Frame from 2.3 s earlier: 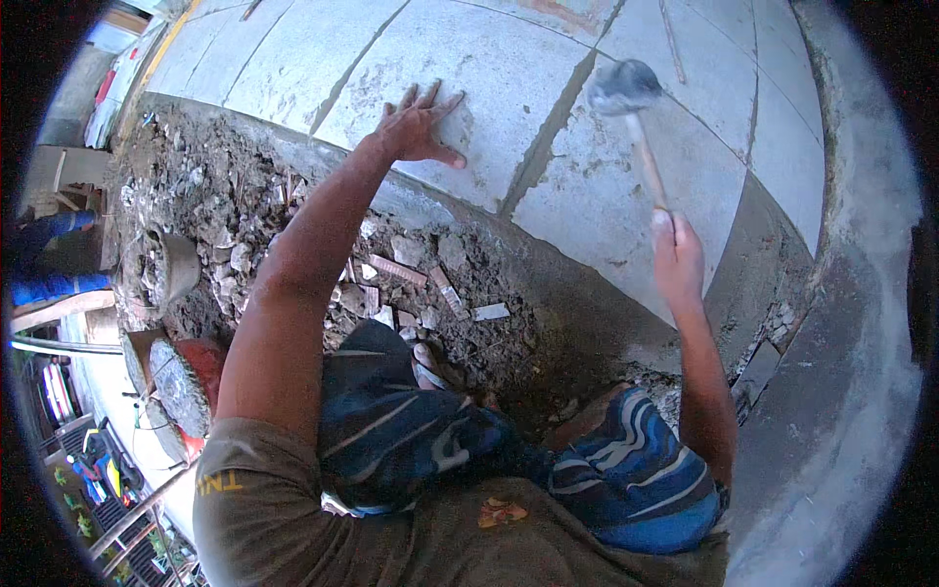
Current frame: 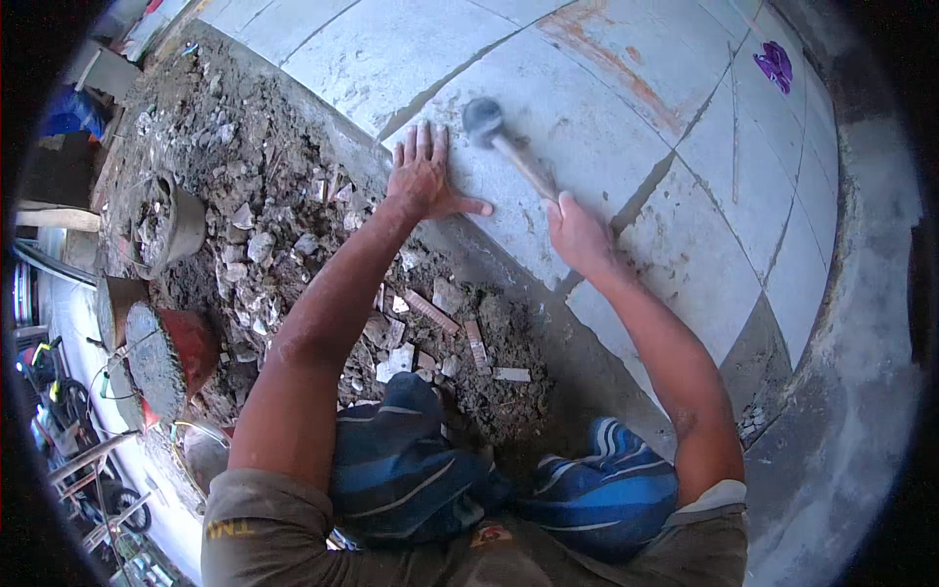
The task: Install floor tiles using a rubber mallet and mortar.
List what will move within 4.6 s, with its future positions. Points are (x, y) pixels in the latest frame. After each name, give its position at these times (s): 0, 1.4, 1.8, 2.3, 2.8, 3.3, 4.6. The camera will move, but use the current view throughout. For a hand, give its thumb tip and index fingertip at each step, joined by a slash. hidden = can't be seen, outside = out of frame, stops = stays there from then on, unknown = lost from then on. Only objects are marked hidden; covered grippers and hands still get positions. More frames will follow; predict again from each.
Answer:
rubber mallet with wooden handle: (512, 154) (537, 78) (560, 79) (600, 114) (574, 122) (603, 118) (586, 122)
left hand: (484, 217)/(435, 126) (478, 217)/(435, 127) (478, 215)/(433, 128) (482, 214)/(440, 126) (477, 213)/(432, 126) (486, 215)/(458, 125) (500, 238)/(502, 144)
right hand: (546, 205)/(560, 207) (549, 130)/(561, 138) (569, 130)/(580, 141) (594, 155)/(602, 168) (591, 172)/(601, 179) (609, 176)/(615, 185) (586, 154)/(593, 164)

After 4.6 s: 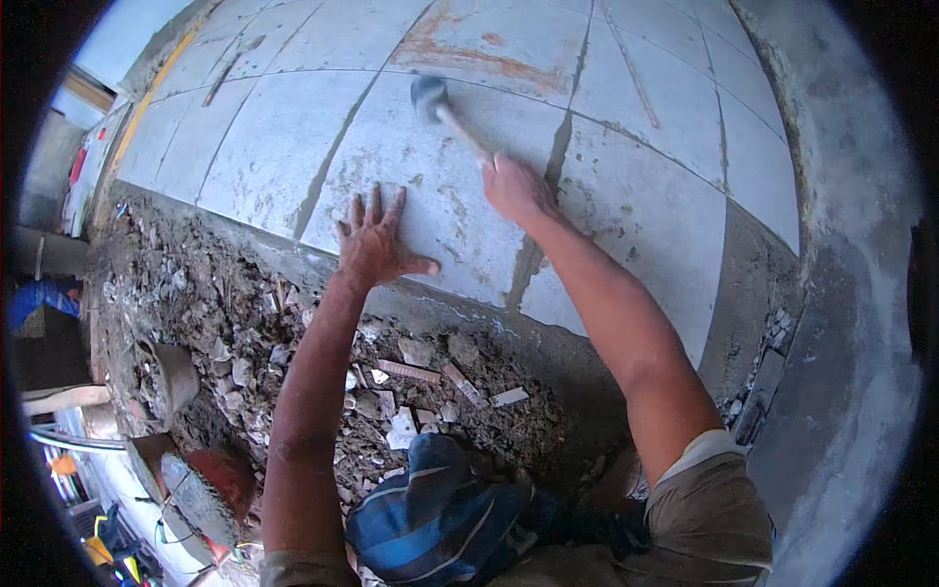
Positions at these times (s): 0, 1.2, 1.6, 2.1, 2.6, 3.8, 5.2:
rubber mallet with wooden handle: (458, 129) (520, 122) (491, 120) (405, 115) (382, 147) (521, 156) (668, 230)
right hand: (472, 160)/(486, 165) (536, 170)/(548, 181) (507, 155)/(521, 168) (432, 143)/(450, 150) (420, 188)/(438, 187) (543, 199)/(556, 205) (459, 229)/(460, 188)

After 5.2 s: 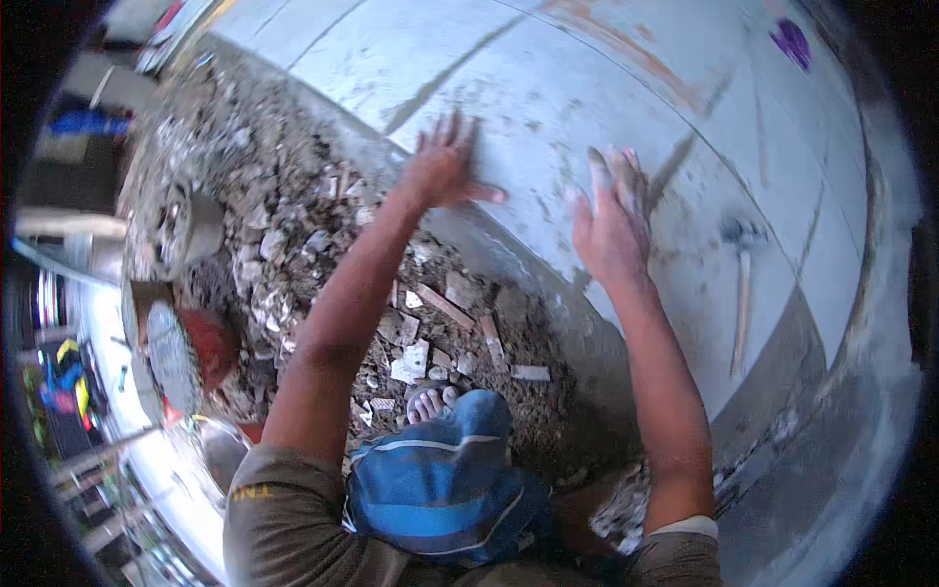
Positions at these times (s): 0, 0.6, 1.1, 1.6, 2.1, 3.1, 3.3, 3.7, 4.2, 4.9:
rectangular mortar float trowel: (756, 470) (756, 470) (756, 470) (725, 505) (741, 364) (414, 231) (334, 165) (507, 301) (519, 302) (280, 94)
left hand: (501, 206)/(469, 116) (520, 209)/(490, 120) (473, 182)/(465, 113) (442, 286)/(423, 218) (349, 342)/(288, 330) unknown
right hand: (576, 193)/(594, 155) (532, 155)/(555, 113) (714, 399)/(724, 388) (718, 495)/(724, 489) (739, 376)/(755, 342) (534, 233)/(564, 199) (460, 166)/(485, 134) (590, 322)/(618, 299) (600, 329)/(632, 308) (349, 97)/(367, 78)

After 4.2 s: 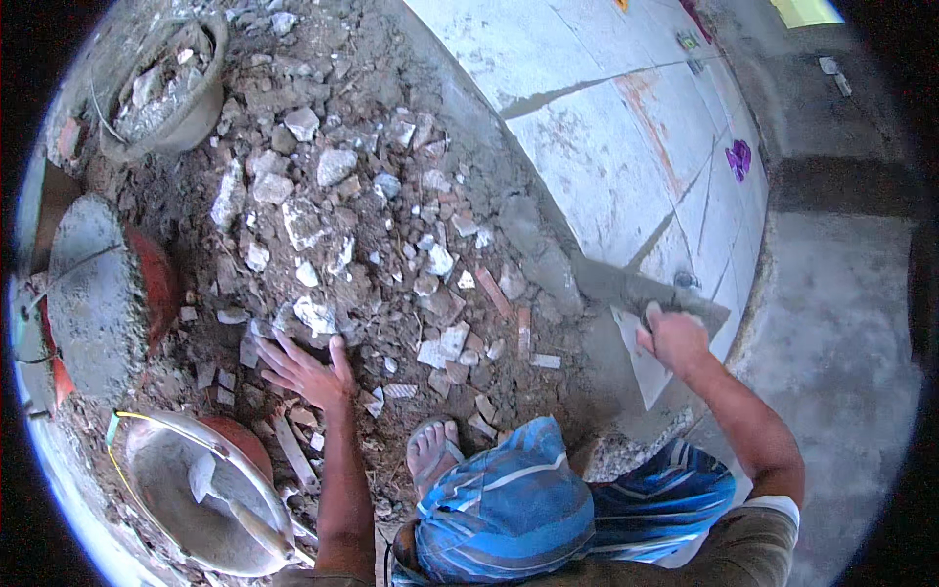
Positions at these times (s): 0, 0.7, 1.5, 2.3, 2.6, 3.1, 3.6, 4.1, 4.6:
rectangular mortar float trowel: (651, 298) (500, 26) outside outside (476, 35) (507, 163) (585, 181) (607, 207) (656, 323)
left hand: (335, 339)/(272, 334) (341, 337)/(278, 333) (354, 343)/(291, 340) (359, 337)/(294, 332) (359, 338)/(291, 334) (346, 338)/(281, 332) (336, 339)/(273, 332) (325, 337)/(270, 331) (319, 340)/(267, 331)
right hand: (638, 325)/(656, 314) (481, 61)/(498, 55) outside (439, 18)/(462, 10) (465, 73)/(490, 67) (495, 187)/(520, 184) (578, 213)/(587, 203) (591, 235)/(600, 232) (633, 348)/(645, 338)

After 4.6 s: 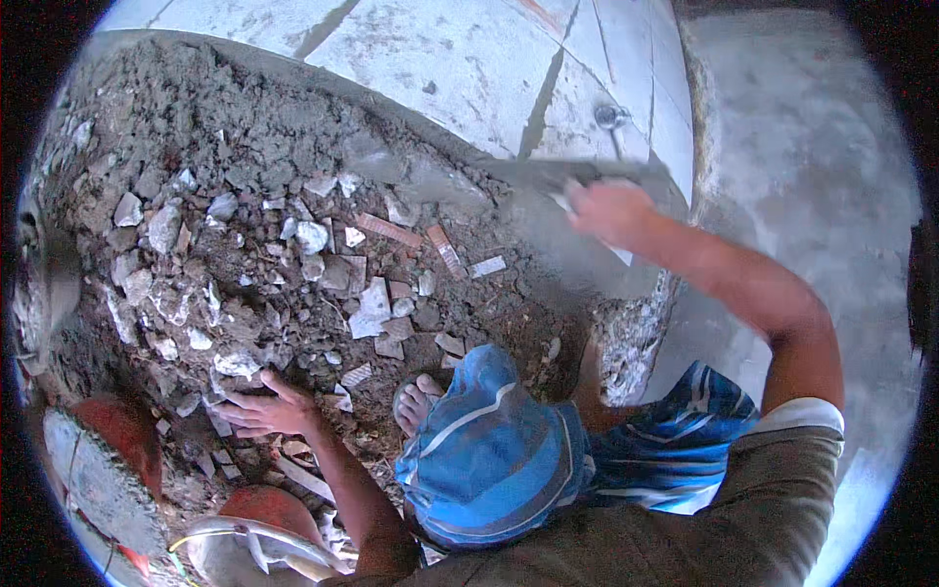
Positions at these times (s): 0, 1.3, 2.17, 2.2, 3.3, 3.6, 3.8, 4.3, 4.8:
rectangular mortar float trowel: (584, 183) (630, 237) (661, 273) (653, 284) (573, 265) (606, 284) (613, 269) (590, 224) (589, 236)
left hand: (265, 370)/(223, 390) (248, 370)/(210, 393) (423, 240)/(392, 203) (452, 225)/(433, 181) (358, 326)/(321, 300) (398, 267)/(375, 227) (483, 205)/(488, 171) (481, 149)/(484, 118) (470, 202)/(458, 168)
right hand: (576, 217)/(585, 200) (621, 265)/(626, 254) (651, 304)/(657, 292) (644, 313)/(650, 300) (560, 296)/(568, 290) (592, 314)/(599, 310) (598, 298)/(608, 290) (580, 250)/(580, 239) (581, 267)/(584, 256)

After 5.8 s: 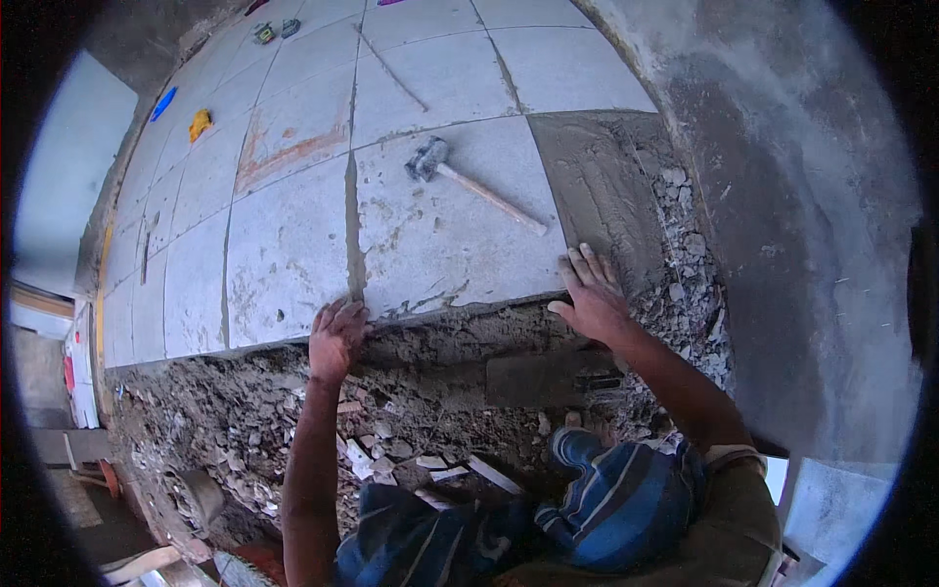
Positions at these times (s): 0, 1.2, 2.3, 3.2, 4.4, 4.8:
rubber mallet with wooden handle: (472, 185) (472, 185) (502, 119) (468, 166) (435, 159) (456, 161)
left hand: (363, 331)/(365, 314) (465, 245)/(422, 208) unknown
right hand: (553, 302)/(567, 267) (489, 294)/(495, 270) (488, 145)/(497, 127) (477, 184)/(479, 167) (444, 169)/(446, 144) (471, 176)/(468, 159)

